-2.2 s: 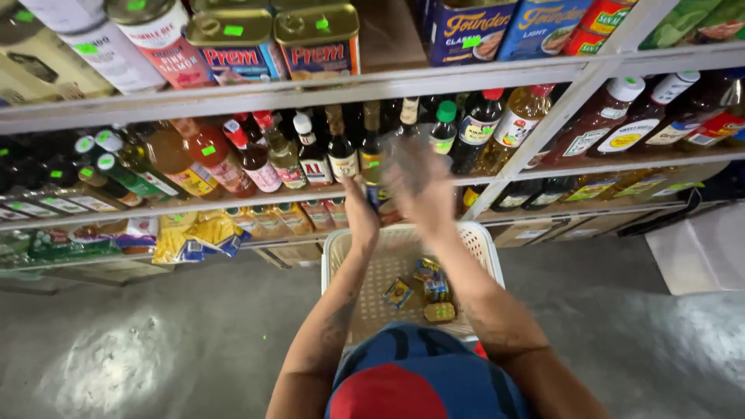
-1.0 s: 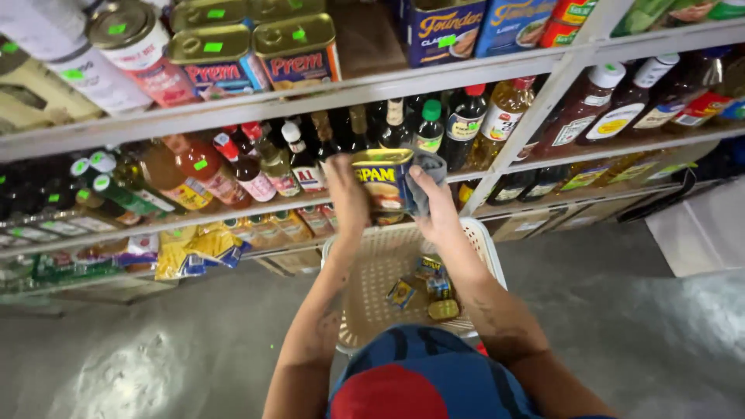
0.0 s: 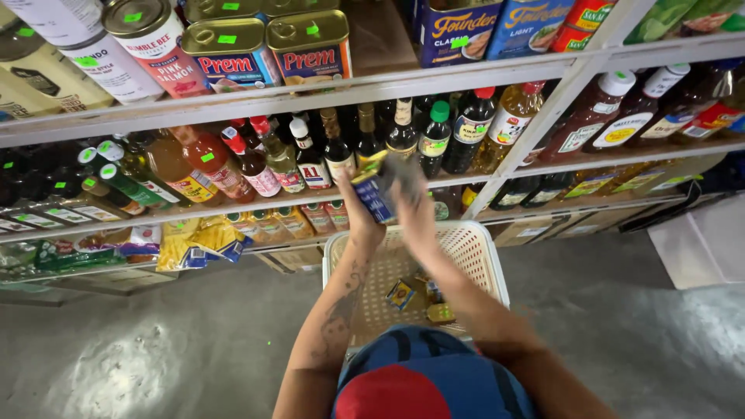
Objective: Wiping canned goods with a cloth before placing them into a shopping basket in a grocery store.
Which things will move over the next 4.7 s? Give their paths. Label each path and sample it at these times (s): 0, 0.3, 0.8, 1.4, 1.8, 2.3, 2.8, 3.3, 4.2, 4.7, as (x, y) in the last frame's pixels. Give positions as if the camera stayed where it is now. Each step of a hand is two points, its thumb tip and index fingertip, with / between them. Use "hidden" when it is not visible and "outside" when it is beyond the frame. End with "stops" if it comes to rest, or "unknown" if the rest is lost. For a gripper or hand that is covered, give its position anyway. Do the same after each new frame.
gray cloth: (403, 177) (440, 177) (400, 152) (389, 185) (401, 142) (398, 163) (398, 177) (417, 143) (399, 176) (382, 183)
dark blue SPAM can: (375, 190) (391, 165) (382, 177) (377, 156) (380, 171) (380, 160) (381, 148) (385, 168) (377, 168) (384, 139)
left hand: (338, 162)/(373, 171) (387, 171)/(372, 158) (404, 195)/(381, 153) (349, 158)/(381, 152) (406, 189)/(363, 157) (388, 192)/(378, 161) (353, 152)/(390, 152) (384, 163)/(379, 159) (384, 173)/(381, 168) (406, 201)/(384, 172)
right hand: (389, 181)/(390, 159) (408, 180)/(433, 159) (379, 165)/(390, 134) (370, 191)/(381, 166) (381, 154)/(406, 123) (359, 170)/(367, 140) (378, 186)/(377, 164) (404, 142)/(414, 124) (392, 170)/(394, 148) (365, 176)/(363, 148)

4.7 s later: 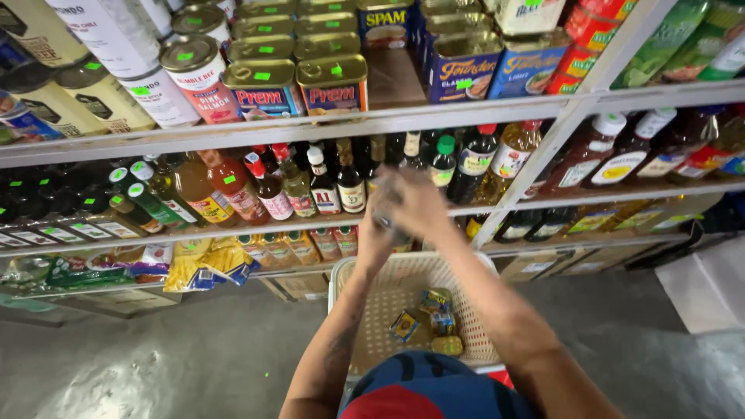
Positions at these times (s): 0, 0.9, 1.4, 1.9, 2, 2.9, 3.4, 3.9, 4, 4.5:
gray cloth: (390, 204) (491, 108) outside outside outside hidden hidden (434, 272) (434, 300) (428, 320)
dark blue SPAM can: (392, 164) (416, 87) outside outside outside (389, 4) outside hidden hidden hidden
light blue SPAM can: (404, 327) (404, 327) (404, 327) (404, 327) (404, 327) (404, 327) (404, 327) (404, 327) (404, 327) (417, 303)
left hand: (412, 222)/(391, 194) (439, 126)/(397, 50) outside outside outside outside outside (403, 260)/(399, 262) (401, 290)/(403, 287) (411, 319)/(404, 318)
right hand: (374, 197)/(373, 171) (449, 109)/(438, 37) outside outside outside (416, 1)/outside outside (418, 257)/(417, 251) (415, 281)/(425, 273) (417, 306)/(421, 284)

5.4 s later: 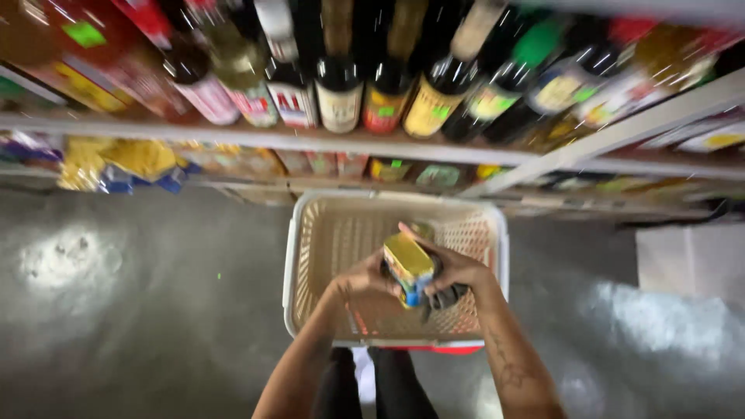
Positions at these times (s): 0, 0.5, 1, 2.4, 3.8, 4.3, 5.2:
gray cloth: (442, 297) (506, 218) (422, 217) (433, 177) (516, 176) (465, 167) (462, 182)
light blue SPAM can: (409, 268) (417, 239) (388, 234) (396, 207) (457, 232) (415, 180) (433, 224)
left hand: (412, 303)/(408, 250) (427, 254)/(389, 188) (386, 224)/(371, 189) (362, 180)/(405, 182) (448, 234)/(419, 187) (416, 171)/(390, 156) (449, 204)/(405, 118)
right hand: (419, 302)/(404, 236) (496, 180)/(508, 157) (399, 203)/(404, 174) (411, 224)/(416, 205) (510, 163)/(514, 143) (431, 168)/(460, 131) (467, 157)/(453, 135)

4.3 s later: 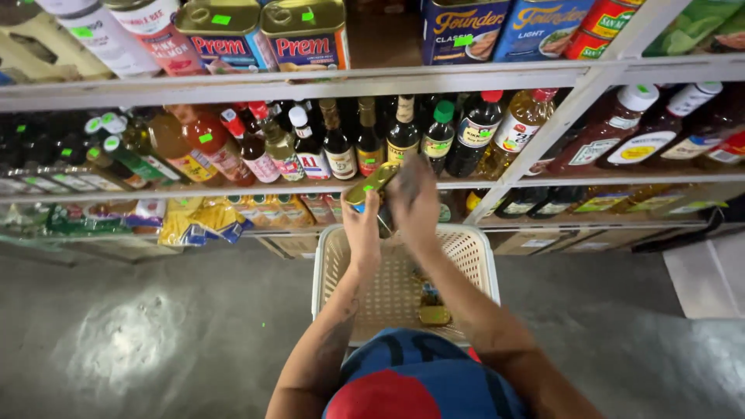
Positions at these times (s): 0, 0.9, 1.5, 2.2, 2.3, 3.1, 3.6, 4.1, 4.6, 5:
gray cloth: (407, 183) (403, 190) (379, 195) (389, 199) (394, 205) (411, 198) (399, 210) (407, 160) (409, 190) (380, 194)
light blue SPAM can: (370, 191) (373, 198) (362, 185) (372, 184) (373, 196) (384, 197) (372, 183) (398, 206) (372, 194) (366, 180)
left hand: (379, 192)/(364, 188) (386, 197)/(363, 158) (359, 180)/(355, 162) (364, 175)/(351, 169) (355, 176)/(353, 170) (353, 181)/(365, 184) (383, 199)/(348, 164) (408, 255)/(386, 171) (344, 185)/(370, 181) (364, 182)/(369, 192)
right hand: (384, 185)/(401, 162) (397, 171)/(394, 164) (377, 190)/(379, 169) (374, 191)/(399, 167) (396, 191)/(396, 170) (424, 160)/(404, 166) (380, 208)/(398, 179) (426, 155)/(402, 160) (407, 172)/(385, 172) (358, 208)/(372, 173)

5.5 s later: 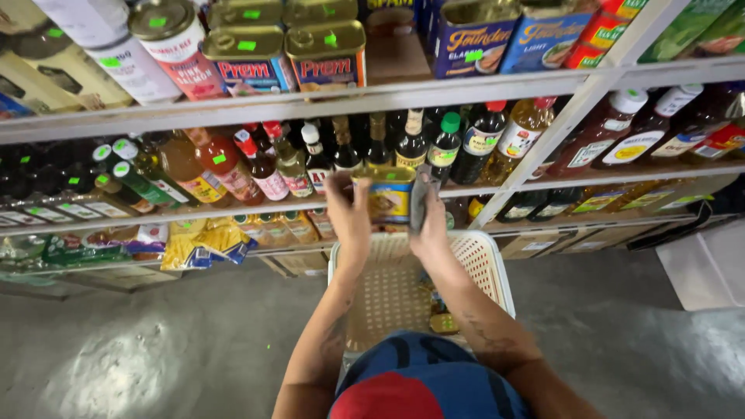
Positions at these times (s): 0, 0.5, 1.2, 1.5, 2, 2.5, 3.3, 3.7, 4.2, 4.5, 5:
gray cloth: (419, 200) (418, 188) (418, 192) (411, 203) (407, 203) (418, 203) (424, 209) (414, 189) (407, 192) (399, 182) (432, 170)
light blue SPAM can: (390, 196) (402, 209) (387, 199) (372, 187) (373, 198) (392, 203) (394, 195) (390, 203) (375, 206) (371, 211) (387, 186)
left hand: (376, 183)/(351, 173) (394, 201)/(365, 177) (360, 189)/(364, 180) (386, 183)/(349, 170) (341, 193)/(359, 172) (380, 190)/(369, 162) (388, 180)/(361, 161) (398, 212)/(369, 162) (337, 192)/(369, 194) (342, 192)/(369, 190) (407, 214)/(374, 165)
right hand: (421, 169)/(408, 174) (424, 191)/(404, 187) (420, 159)/(403, 165) (390, 195)/(388, 187) (413, 213)/(397, 199) (419, 179)/(396, 184) (434, 186)/(414, 179) (421, 185)/(405, 164) (405, 181)/(406, 174) (386, 166)/(386, 145) (423, 165)/(429, 161)

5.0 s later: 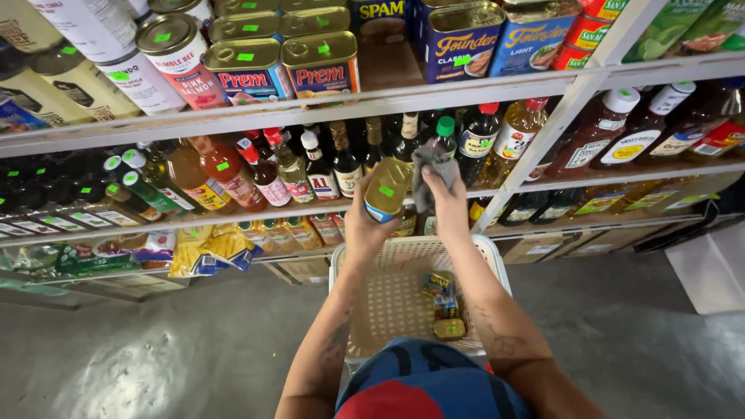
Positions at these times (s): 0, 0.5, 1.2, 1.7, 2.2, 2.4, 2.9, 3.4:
gray cloth: (431, 172) (402, 184) (378, 201) (388, 211) (437, 164) (454, 68) outside outside
light blue SPAM can: (388, 190) (370, 189) (374, 183) (376, 179) (396, 167) (401, 81) outside outside
left hand: (407, 216)/(374, 169) (388, 199)/(371, 189) (404, 219)/(376, 186) (355, 198)/(374, 188) (407, 194)/(391, 146) (403, 122)/(385, 43) outside outside
right hand: (422, 168)/(427, 164) (389, 175)/(404, 155) (363, 190)/(367, 179) (395, 189)/(421, 162) (426, 185)/(411, 118) (436, 103)/(422, 20) outside outside

